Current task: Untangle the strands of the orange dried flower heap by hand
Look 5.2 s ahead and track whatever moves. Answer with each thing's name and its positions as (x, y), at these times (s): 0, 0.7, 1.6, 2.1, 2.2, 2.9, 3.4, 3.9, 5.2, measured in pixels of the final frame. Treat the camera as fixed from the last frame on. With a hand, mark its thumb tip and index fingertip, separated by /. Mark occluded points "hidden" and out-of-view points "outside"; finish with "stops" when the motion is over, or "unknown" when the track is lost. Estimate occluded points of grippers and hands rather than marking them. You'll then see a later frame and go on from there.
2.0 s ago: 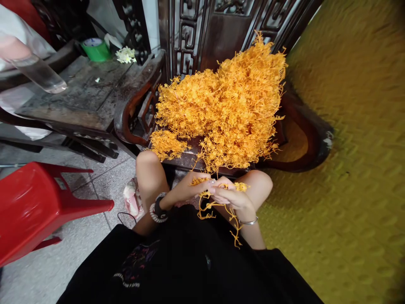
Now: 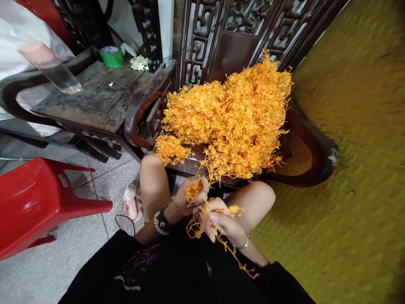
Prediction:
thin orange dried flower strand: (218, 230) (212, 185) (206, 186) (204, 217) (208, 224) (234, 212) (217, 199) (219, 188) hidden
small bunch of orange flower bits: (193, 191) (188, 187) (190, 187) (186, 188) (187, 189) (185, 198) (167, 144) hidden hidden
left hand: (201, 175)/(196, 192) (196, 175)/(199, 181) (202, 179)/(201, 189) (205, 195)/(203, 202) (205, 196)/(204, 202) (192, 188)/(187, 202) (178, 137)/(179, 142) (174, 136)/(156, 129) (187, 195)/(192, 187)
right hand: (208, 211)/(203, 228) (215, 175)/(213, 157) (204, 187)/(204, 188) (204, 190)/(205, 205) (205, 190)/(210, 206) (231, 187)/(231, 206) (239, 167)/(232, 186) (255, 164)/(249, 166) (243, 173)/(238, 170)

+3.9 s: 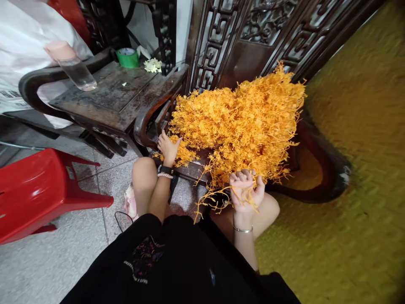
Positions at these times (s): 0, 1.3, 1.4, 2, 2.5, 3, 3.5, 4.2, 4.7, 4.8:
branching orange dried flower sprig: hidden hidden hidden (220, 174) (221, 185) (223, 183) (235, 172) (285, 185) (307, 194) (312, 196)
left hand: (180, 139)/(163, 130) (188, 199)/(194, 191) (190, 195)/(193, 191) (219, 160)/(218, 160) (218, 170)/(215, 176) (218, 174)/(205, 180) (209, 173)/(201, 182) (241, 196)/(244, 181) (231, 193)/(235, 193) (233, 195)/(236, 193)
right hand: (261, 174)/(254, 176) (248, 182)/(242, 179) (245, 183)/(240, 180) (231, 166)/(224, 163) (232, 170)/(237, 157) (226, 156)/(235, 152) (250, 151)/(245, 152) (329, 159)/(303, 174) unknown

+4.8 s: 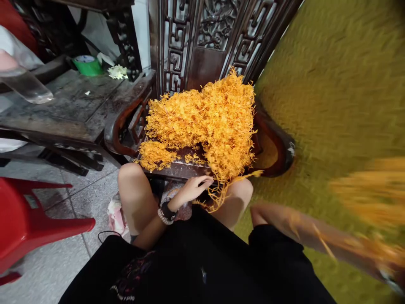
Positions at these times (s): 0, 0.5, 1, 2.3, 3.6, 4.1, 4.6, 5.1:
branching orange dried flower sprig: (262, 165) (281, 169) (207, 181) (203, 185) (199, 179) (201, 187) (193, 211) (191, 211)
left hand: (212, 183)/(216, 181) (202, 170)/(209, 159) (200, 174)/(205, 173) (200, 181)/(198, 185) (208, 183)/(192, 180) (195, 170)/(190, 182) (189, 165)/(190, 178) (187, 166)/(177, 178)

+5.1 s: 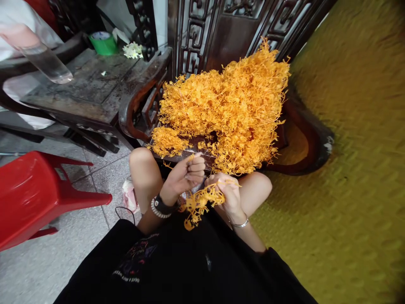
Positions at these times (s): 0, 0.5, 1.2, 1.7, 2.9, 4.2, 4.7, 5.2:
branching orange dried flower sprig: (202, 201) (200, 194) (201, 201) (205, 186) (205, 193) (198, 199) (202, 179) (205, 174)
left hand: (201, 154)/(190, 166) (190, 150)/(188, 169) (211, 174)/(197, 179) (208, 168)/(215, 161) (207, 175)/(202, 175) (196, 170)/(198, 176) (197, 169)/(201, 172) (211, 181)/(203, 171)
right hand: (215, 178)/(216, 192) (219, 163)/(221, 177) (216, 158)/(217, 171) (220, 152)/(220, 165) (211, 160)/(216, 175) (213, 165)/(211, 179) (215, 162)/(204, 167) (209, 165)/(203, 164)

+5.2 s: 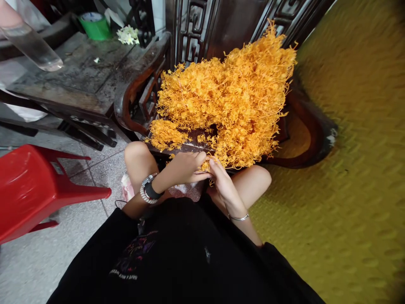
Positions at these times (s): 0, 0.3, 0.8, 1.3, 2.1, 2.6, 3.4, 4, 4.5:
branching orange dried flower sprig: (206, 167) (199, 174) (201, 179) (200, 178) (198, 190) (196, 182) (192, 179) (199, 199) (211, 174)
left hand: (212, 174)/(204, 165) (201, 168)/(195, 177) (197, 164)/(192, 180) (197, 164)/(187, 179) (196, 169)/(182, 185) (192, 168)/(191, 177) (195, 168)/(191, 179) (193, 167)/(186, 182) (156, 161)/(158, 176)
right hand: (210, 159)/(204, 158) (213, 160)/(211, 163) (205, 163)/(209, 178) (204, 171)/(196, 163) (209, 172)/(214, 184) (200, 164)/(207, 175) (198, 176)/(197, 188) (208, 190)/(217, 203) (240, 163)/(238, 181)

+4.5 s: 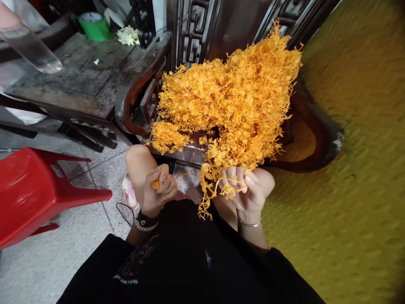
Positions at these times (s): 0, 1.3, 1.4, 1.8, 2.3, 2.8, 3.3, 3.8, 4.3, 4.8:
branching orange dried flower sprig: (215, 182) (223, 170) (230, 174) (215, 174) (235, 165) (265, 172) (242, 188) (212, 188) (224, 211) (219, 203)
small bunch of orange flower bits: (156, 183) (202, 179) (198, 180) (185, 173) (194, 188) (207, 183) (198, 173) (200, 174) (193, 172) (199, 183)
left hand: (158, 168)/(159, 182) (218, 175)/(212, 188) (219, 178)/(210, 192) (190, 161)/(183, 183) (208, 178)/(210, 192) (224, 176)/(222, 188) (217, 170)/(213, 179) (218, 175)/(214, 178) (212, 178)/(207, 181) (216, 194)/(209, 195)
right hand: (245, 172)/(243, 189) (223, 180)/(219, 189) (217, 186)/(219, 197) (251, 173)/(250, 188) (273, 181)/(267, 193) (267, 206)/(263, 213) (273, 237)/(233, 223) (214, 188)/(214, 169) (215, 178)/(211, 179) (212, 177)/(217, 190)

